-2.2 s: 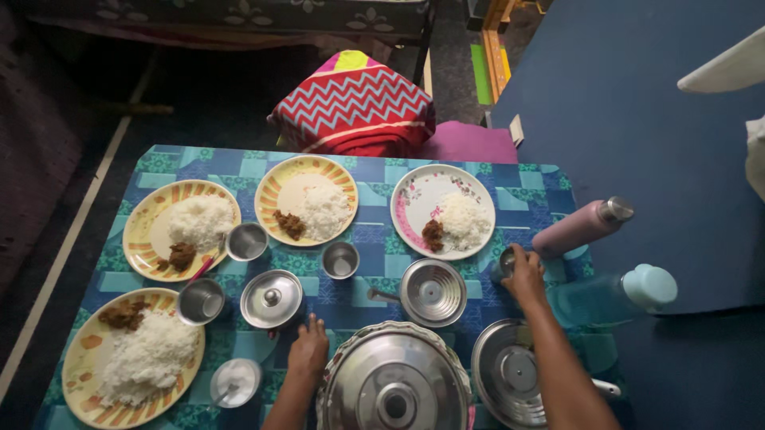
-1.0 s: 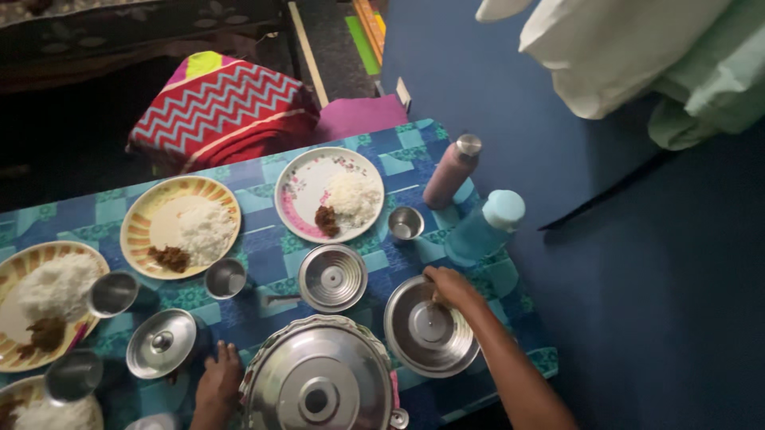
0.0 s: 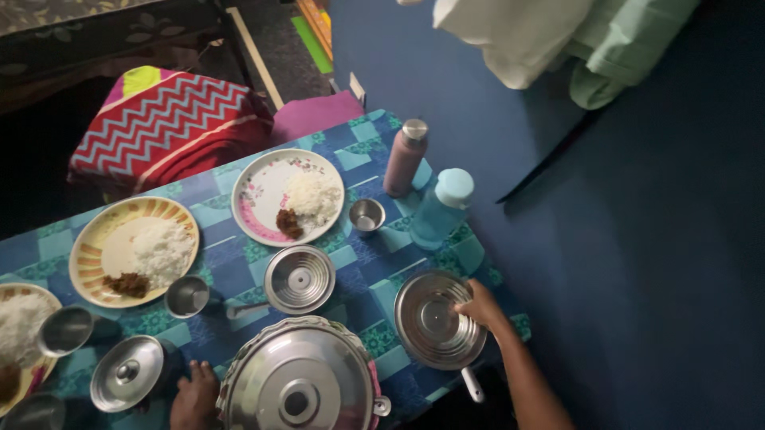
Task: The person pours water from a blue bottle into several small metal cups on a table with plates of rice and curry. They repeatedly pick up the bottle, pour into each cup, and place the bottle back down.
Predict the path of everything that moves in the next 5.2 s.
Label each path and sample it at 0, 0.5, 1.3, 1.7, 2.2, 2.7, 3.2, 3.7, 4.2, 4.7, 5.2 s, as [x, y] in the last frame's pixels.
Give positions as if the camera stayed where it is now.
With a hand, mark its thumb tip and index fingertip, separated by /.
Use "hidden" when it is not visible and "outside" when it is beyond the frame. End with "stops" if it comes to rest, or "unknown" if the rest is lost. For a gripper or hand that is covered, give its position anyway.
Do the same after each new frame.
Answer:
left hand: [213, 404]/[207, 355] [213, 391]/[205, 352] [218, 368]/[201, 359] [206, 378]/[204, 370] [223, 374]/[233, 374] [228, 375]/[233, 377] [228, 377]/[235, 375] [227, 379]/[234, 374] [226, 381]/[238, 371] [217, 383]/[218, 365] [211, 377]/[221, 350]
right hand: [455, 308]/[459, 285] [456, 309]/[470, 281] [391, 401]/[392, 392] [376, 411]/[380, 399] [363, 418]/[369, 409] [370, 413]/[388, 400] [361, 385]/[354, 358] [348, 386]/[356, 365] [352, 396]/[345, 374] [342, 340]/[339, 327] [327, 276]/[337, 257]

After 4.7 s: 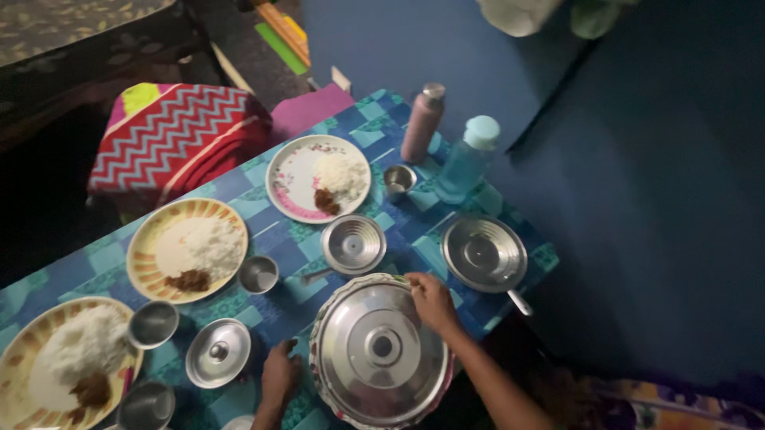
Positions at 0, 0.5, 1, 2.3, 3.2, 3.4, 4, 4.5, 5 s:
small steel cup: [259, 275] [259, 275] [259, 275] [259, 275] [243, 277] [262, 264] [287, 240] [281, 241] [280, 240]
small steel saucepan with ridged lid: [354, 245] [355, 244] [355, 251] [392, 226] [384, 227] stops
left hand: [298, 355]/[293, 341] [290, 352]/[292, 327] [293, 350]/[291, 328] [294, 349]/[288, 328] [296, 353]/[283, 332] [294, 351]/[284, 331] [293, 349]/[284, 328] [297, 351]/[287, 331] [292, 360]/[292, 350]
right hand: [415, 286]/[409, 276] [381, 238]/[386, 220] [376, 244]/[380, 237] [396, 207]/[399, 181] [253, 296]/[224, 265] [269, 285]/[243, 254] [294, 262]/[270, 227] [287, 263]/[262, 224] [251, 277]/[237, 247]

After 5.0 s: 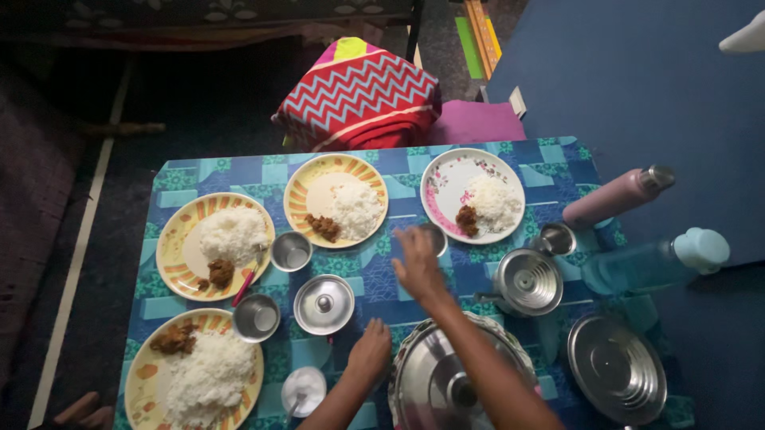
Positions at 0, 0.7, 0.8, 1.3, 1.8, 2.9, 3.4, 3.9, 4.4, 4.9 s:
wide steel cup: [257, 318] [257, 318] [257, 318] [257, 318] [256, 319] [292, 345] [293, 348] [290, 351] [288, 357] [287, 358]
small steel pot with knobbed lid: [324, 305] [329, 303] [334, 301] [390, 291] stops
left hand: [381, 348]/[383, 338] [322, 327]/[314, 313] [324, 325]/[317, 311] [375, 325]/[360, 297] [305, 325]/[279, 285] [290, 357]/[290, 318] [290, 370]/[291, 321] [285, 373]/[290, 325] [283, 378]/[286, 331] [290, 369]/[286, 330]
right hand: [394, 263]/[398, 231] [351, 300]/[348, 288] [353, 303]/[353, 290] [408, 291]/[409, 278] [372, 283]/[367, 260] [330, 336]/[318, 315] [328, 375]/[320, 363] [330, 380]/[320, 367] [331, 286]/[330, 278] [282, 270]/[283, 221]

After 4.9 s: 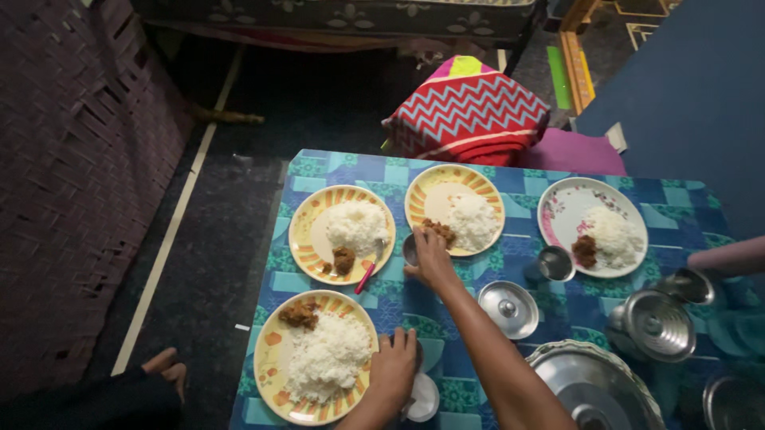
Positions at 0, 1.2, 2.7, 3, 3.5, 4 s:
small steel cup: [555, 264] [555, 264] [549, 262] [539, 252] [532, 240] [538, 244]
wide steel cup: [417, 250] [396, 267] [396, 274] stops
yellow plate of rice and curry with pink fork: [342, 234] [336, 230] [344, 218] stops
left hand: [408, 367]/[410, 329] [304, 243]/[313, 244] [441, 277]/[420, 243] [469, 314]/[465, 286] [479, 360]/[478, 334] [417, 329]/[418, 318]
right hand: [406, 271]/[417, 224] [393, 291]/[390, 245] [531, 280]/[554, 239] [527, 268]/[539, 231] [520, 260]/[530, 220] [513, 267]/[532, 225]

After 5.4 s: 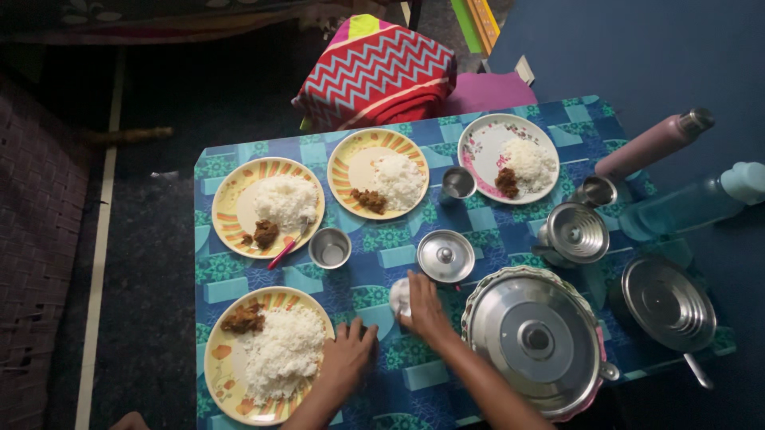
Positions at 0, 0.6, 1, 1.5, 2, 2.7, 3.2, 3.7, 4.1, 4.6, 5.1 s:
wide steel cup: [354, 355] [361, 377] [361, 380] [371, 384] hidden hidden hidden hidden hidden hidden hidden
small steel pot with knobbed lid: [445, 256] [445, 256] [445, 256] [445, 256] [442, 257] [464, 254] [484, 240] [493, 240] stops
left hand: [369, 350]/[373, 324] [379, 373]/[377, 355] [378, 372]/[380, 348] [433, 294]/[413, 265] [435, 263]/[420, 255] [453, 260]/[444, 260] [465, 251]/[444, 236] [486, 302]/[464, 292] [485, 306]/[466, 300] [461, 284]/[449, 304] [442, 282]/[427, 291]
right hand: [400, 311]/[410, 270] [392, 307]/[407, 263] [388, 316]/[406, 259] [455, 302]/[459, 271] [553, 314]/[559, 290] [612, 327]/[614, 305] [600, 335]/[606, 314] [582, 340]/[590, 318] [614, 320]/[616, 305] [709, 309]/[710, 304] [698, 309]/[695, 299]

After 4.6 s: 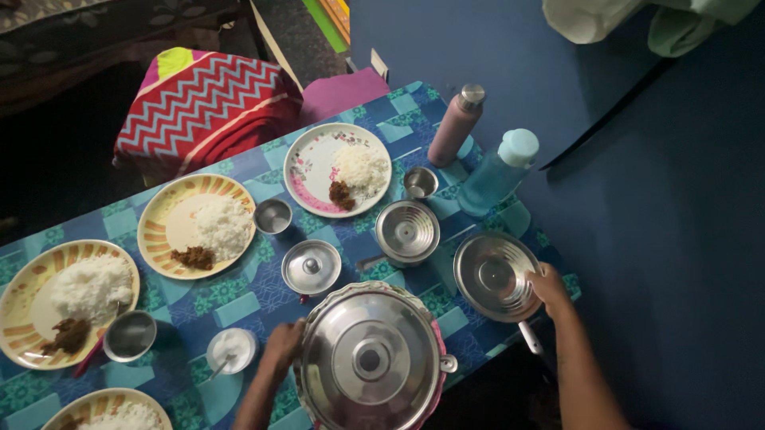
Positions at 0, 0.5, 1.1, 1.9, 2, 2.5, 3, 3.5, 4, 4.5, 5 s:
small steel cup: [420, 183] [420, 183] [420, 183] [420, 183] [420, 183] [421, 184] [416, 178] [415, 171] [407, 168] stops
small steel cup: [274, 216] [274, 216] [274, 216] [274, 216] [274, 216] [274, 216] [274, 216] [274, 216] [274, 216] [274, 223] [276, 233]
large lidded steel pan with white handle: [497, 276] [493, 280] [475, 284] stops
left hand: [303, 319]/[301, 341] [289, 320]/[279, 334] [281, 322]/[272, 321] [282, 319]/[272, 314] [280, 317]/[271, 311] [276, 316]/[269, 309] [275, 319]/[269, 314] [282, 313]/[262, 308] [280, 321]/[273, 316] stops
right hand: [525, 268]/[529, 262] [518, 271]/[517, 261] [502, 277]/[500, 266] [459, 218]/[464, 201] [442, 212]/[452, 188] [410, 196]/[428, 158] [407, 192]/[417, 160] [406, 185]/[417, 150] [306, 225]/[301, 182] [272, 243]/[251, 202] [280, 251]/[255, 212]

